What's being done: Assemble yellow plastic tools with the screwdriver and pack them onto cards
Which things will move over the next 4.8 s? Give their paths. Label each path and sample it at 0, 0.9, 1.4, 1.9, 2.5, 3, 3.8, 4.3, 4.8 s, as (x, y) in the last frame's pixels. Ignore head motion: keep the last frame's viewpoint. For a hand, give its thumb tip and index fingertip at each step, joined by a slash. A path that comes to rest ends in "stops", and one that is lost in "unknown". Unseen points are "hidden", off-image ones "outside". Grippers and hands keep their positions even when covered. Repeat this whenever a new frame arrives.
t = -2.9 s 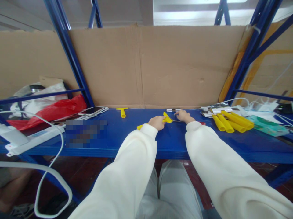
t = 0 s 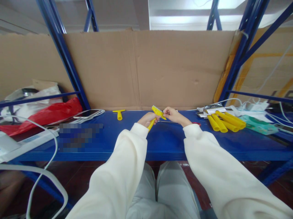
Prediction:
yellow plastic T-shaped scraper: (156, 115) (156, 115) (156, 115) (156, 115) (156, 115) (150, 115) stops
left hand: (160, 117)/(159, 116) (160, 117)/(160, 116) (160, 117)/(160, 116) (161, 118)/(160, 116) (160, 118)/(160, 116) (155, 118)/(154, 116) (154, 120)/(153, 119) stops
right hand: (162, 115)/(164, 113) (162, 115)/(162, 112) (161, 116)/(162, 115) (161, 116)/(164, 116) (161, 115)/(164, 116) (174, 117)/(177, 118) (183, 126)/(185, 124) (179, 125)/(182, 123) (180, 124)/(182, 123)

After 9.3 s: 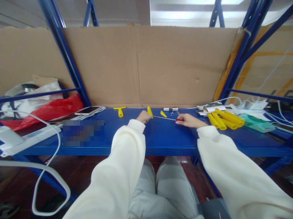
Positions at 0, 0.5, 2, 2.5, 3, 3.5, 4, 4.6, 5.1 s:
yellow plastic T-shaped scraper: (150, 113) (150, 113) (150, 113) (150, 113) (156, 118) (158, 118) (159, 115) stops
left hand: (151, 118)/(152, 118) (151, 118)/(152, 119) (151, 118)/(152, 119) (152, 117)/(152, 119) (152, 122)/(156, 116) (155, 119)/(159, 115) (156, 118)/(161, 114) (157, 118)/(162, 114) (155, 117)/(159, 114)
right hand: (176, 122)/(178, 122) (176, 123)/(178, 121) (175, 120)/(178, 123) (175, 121)/(178, 124) (176, 120)/(178, 122) (177, 119)/(177, 120) (172, 114)/(171, 115) (171, 116)/(172, 114) (162, 113)/(162, 114)

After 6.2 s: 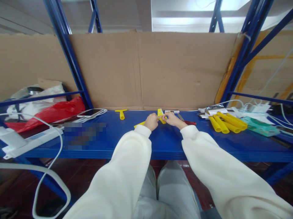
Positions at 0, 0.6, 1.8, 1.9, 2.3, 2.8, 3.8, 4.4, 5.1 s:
yellow plastic T-shaped scraper: (160, 117) (159, 116) (155, 124) (155, 123) (156, 123) (158, 123) stops
left hand: (157, 120)/(162, 117) (156, 119)/(161, 115) (158, 116)/(156, 107) (159, 118)/(156, 110) (160, 118)/(158, 110) (162, 118)/(161, 112) (163, 120)/(164, 113) (163, 120)/(165, 112) (165, 119)/(166, 111)
right hand: (164, 119)/(162, 120) (164, 116)/(163, 114) (178, 117)/(173, 116) (177, 117)/(172, 116) (174, 116)/(173, 116) (175, 118)/(174, 116) (163, 114)/(166, 111) (163, 112)/(166, 113) (164, 111)/(166, 111)

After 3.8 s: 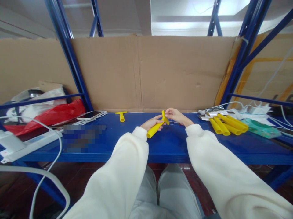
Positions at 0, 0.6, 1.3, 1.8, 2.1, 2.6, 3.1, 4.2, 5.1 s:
yellow plastic T-shaped scraper: (157, 126) (158, 126) (159, 126) (159, 126) (158, 125) (153, 123) (152, 124) stops
red-handled screwdriver: (176, 123) (176, 123) (176, 123) (176, 123) (176, 123) (176, 123) hidden (175, 116) (175, 118)
left hand: (164, 122)/(164, 115) (164, 122)/(165, 114) (165, 121)/(166, 113) (166, 121)/(166, 112) (165, 120)/(165, 112) (157, 117)/(155, 110) (155, 119)/(153, 113) stops
right hand: (163, 116)/(166, 114) (163, 114)/(166, 115) (164, 113)/(166, 114) (166, 114)/(167, 113) (164, 112)/(165, 114) (175, 114)/(174, 115) unknown

